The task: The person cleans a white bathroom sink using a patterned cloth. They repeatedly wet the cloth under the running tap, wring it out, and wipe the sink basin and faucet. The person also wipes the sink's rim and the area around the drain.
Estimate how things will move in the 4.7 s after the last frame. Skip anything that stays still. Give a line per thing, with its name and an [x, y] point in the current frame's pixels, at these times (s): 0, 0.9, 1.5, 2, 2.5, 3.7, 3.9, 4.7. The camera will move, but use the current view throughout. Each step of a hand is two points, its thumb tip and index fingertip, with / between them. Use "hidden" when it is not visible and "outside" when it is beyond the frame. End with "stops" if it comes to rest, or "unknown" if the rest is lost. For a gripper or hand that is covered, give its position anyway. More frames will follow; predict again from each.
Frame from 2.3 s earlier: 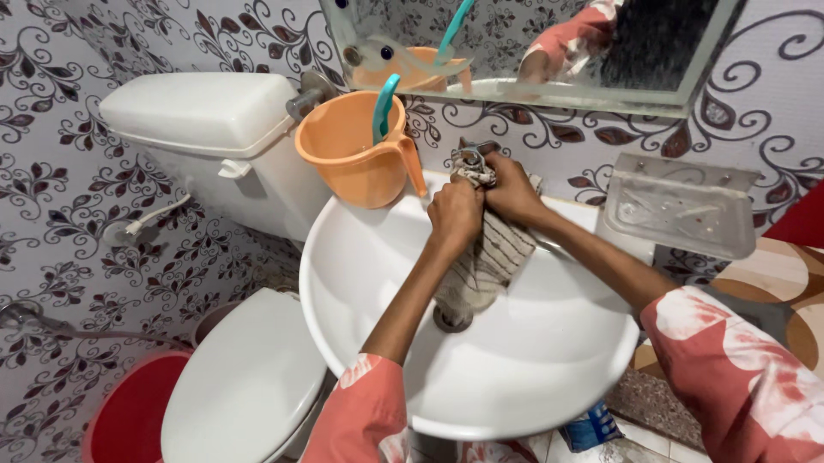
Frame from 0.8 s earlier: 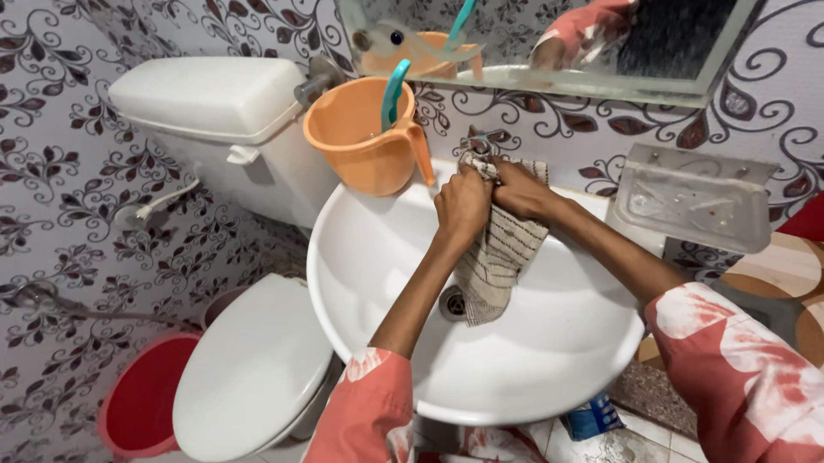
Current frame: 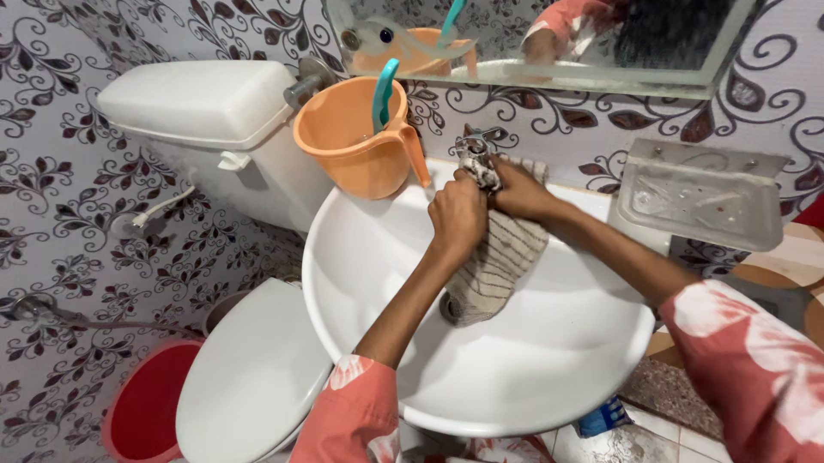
beige striped cloth: [498, 253] [501, 257] [494, 251] [497, 251] [485, 258] [452, 285] [439, 270] [435, 276]
left hand: [476, 193]/[464, 186] [468, 187]/[469, 189] [480, 200]/[460, 190] [483, 195]/[463, 192] [453, 200]/[449, 199] [433, 218]/[433, 218] [440, 214]/[442, 214] [436, 215]/[427, 207]
right hand: [485, 199]/[477, 169] [482, 179]/[481, 150] [477, 184]/[466, 166] [479, 172]/[467, 169] [467, 182]/[480, 163] [443, 242]/[437, 214] [445, 242]/[431, 203] [427, 241]/[413, 205]

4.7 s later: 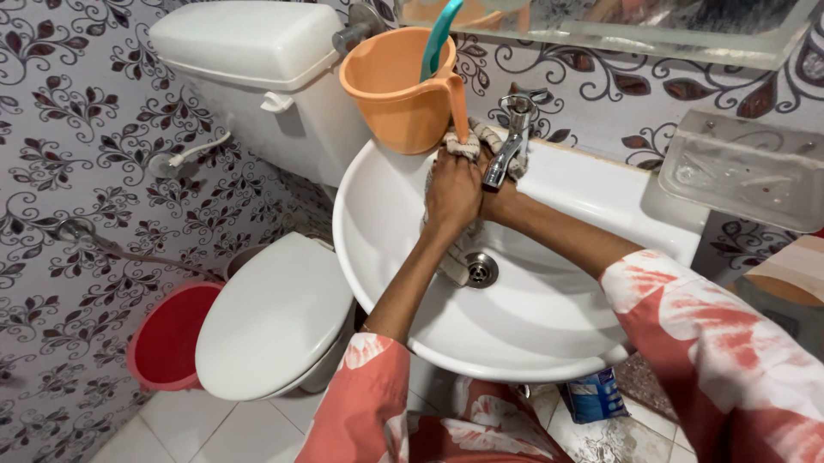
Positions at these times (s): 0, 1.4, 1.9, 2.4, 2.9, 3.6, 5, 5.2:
beige striped cloth: [463, 231] [499, 169] [557, 183] [553, 189] [589, 194] [565, 219] [566, 212] [570, 211]
left hand: [474, 168]/[465, 160] [484, 189]/[475, 182] [559, 215]/[549, 212] [566, 176]/[549, 166] [591, 200]/[582, 182] [558, 170]/[555, 161] [566, 201]/[552, 162] [563, 214]/[558, 172]
right hand: [458, 197]/[449, 159] [470, 204]/[469, 186] [538, 244]/[531, 193] [543, 222]/[539, 204] [568, 252]/[568, 213] [557, 214]/[555, 175] [563, 232]/[576, 162] [575, 249]/[585, 177]

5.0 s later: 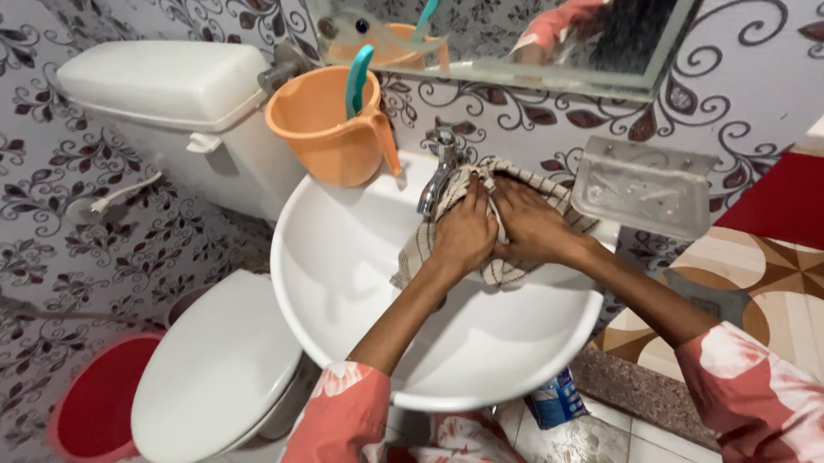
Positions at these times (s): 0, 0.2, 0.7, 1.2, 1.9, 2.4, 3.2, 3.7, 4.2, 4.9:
beige striped cloth: [496, 231] [498, 230] [506, 232] [501, 222] [502, 220] [515, 240] [496, 225] [472, 251] [411, 235] [410, 239]
left hand: [493, 221]/[479, 185] [493, 233]/[484, 194] [504, 257]/[494, 192] [510, 240]/[485, 188] [509, 245]/[488, 175] [518, 276]/[501, 207] [480, 218]/[482, 184] [456, 279]/[448, 226] [402, 250]/[377, 198] [393, 252]/[382, 201]
right hand: [495, 251]/[499, 184] [506, 266]/[508, 198] [517, 281]/[515, 204] [503, 253]/[505, 180] [503, 257]/[503, 181] [524, 291]/[518, 204] [494, 239]/[498, 185] [497, 247]/[463, 222] [410, 219]/[383, 204] [421, 224]/[391, 209]

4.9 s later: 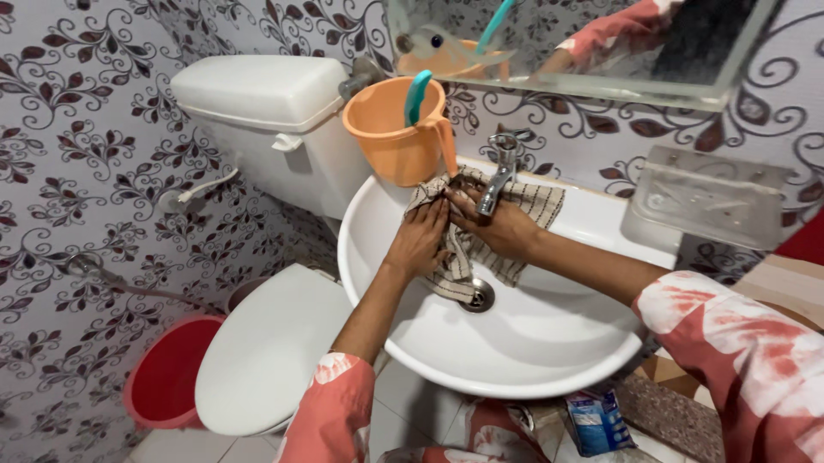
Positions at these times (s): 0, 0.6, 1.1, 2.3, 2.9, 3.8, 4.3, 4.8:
beige striped cloth: [466, 242] [538, 229] [528, 239] [594, 294] [421, 307] [413, 316] [383, 259] [447, 346]
left hand: [448, 254]/[443, 203] [534, 263]/[529, 205] [515, 233]/[525, 202] [580, 327]/[586, 331] [419, 338]/[387, 346] [352, 280]/[372, 276] [353, 280]/[349, 255] [344, 291]/[342, 260]
right hand: [478, 228]/[451, 211] [547, 255]/[538, 192] [533, 245]/[538, 186] [617, 327]/[631, 332] [420, 358]/[410, 351] [404, 327]/[374, 278] [368, 221]/[358, 204] [442, 354]/[432, 345]

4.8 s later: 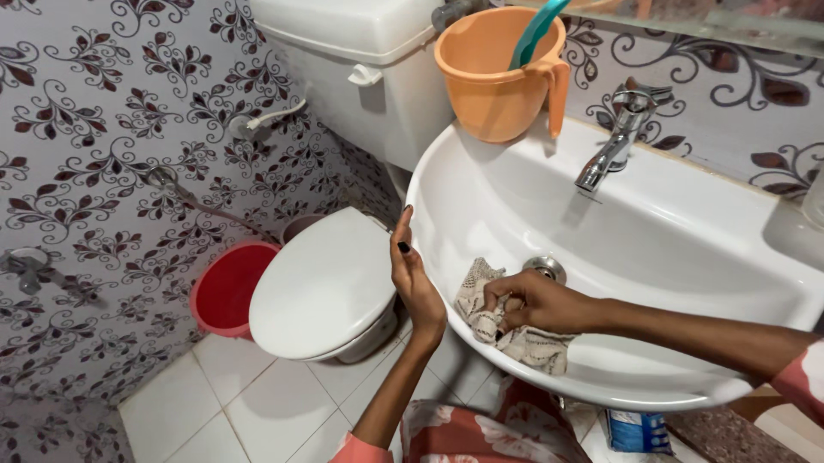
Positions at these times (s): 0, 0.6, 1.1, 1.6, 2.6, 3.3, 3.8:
beige striped cloth: [506, 322] [450, 228] [534, 321] [518, 341] [556, 308] [596, 288] [515, 214]
left hand: [407, 246]/[407, 211] [431, 241]/[416, 203] [432, 259]/[447, 223] [428, 243]/[413, 211] [460, 272]/[489, 231] [479, 253]/[481, 243] [480, 240]/[479, 247]
right hand: [498, 330]/[489, 318] [422, 179]/[433, 176] [499, 266]/[500, 257] [466, 304]/[464, 289] [523, 271]/[519, 243] [572, 225]/[563, 197] [480, 192]/[479, 176]

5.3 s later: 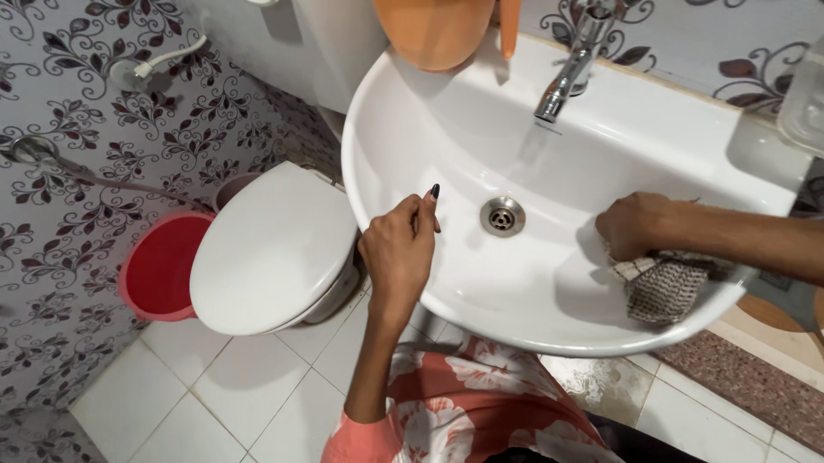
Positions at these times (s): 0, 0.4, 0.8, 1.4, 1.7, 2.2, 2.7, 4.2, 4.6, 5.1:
beige striped cloth: [659, 277] [531, 233] [463, 200] [472, 272] [573, 241] [447, 154] [411, 147] [518, 190] [633, 267] [447, 194]
left hand: [427, 196]/[430, 232] [422, 198]/[424, 234] [405, 197]/[412, 226] [382, 193]/[399, 178] [390, 185]/[410, 183] [394, 183]/[414, 185] [411, 191]/[394, 150] [442, 183]/[393, 152] [425, 184]/[400, 155] [408, 188]/[405, 164]
right hand: [617, 257]/[619, 244] [510, 205]/[509, 185] [445, 161]/[439, 136] [526, 306]/[485, 299] [602, 271]/[604, 273] [476, 171]/[459, 160] [427, 198]/[407, 180] [541, 224]/[535, 218] [610, 275]/[585, 257] [426, 209]/[412, 191]

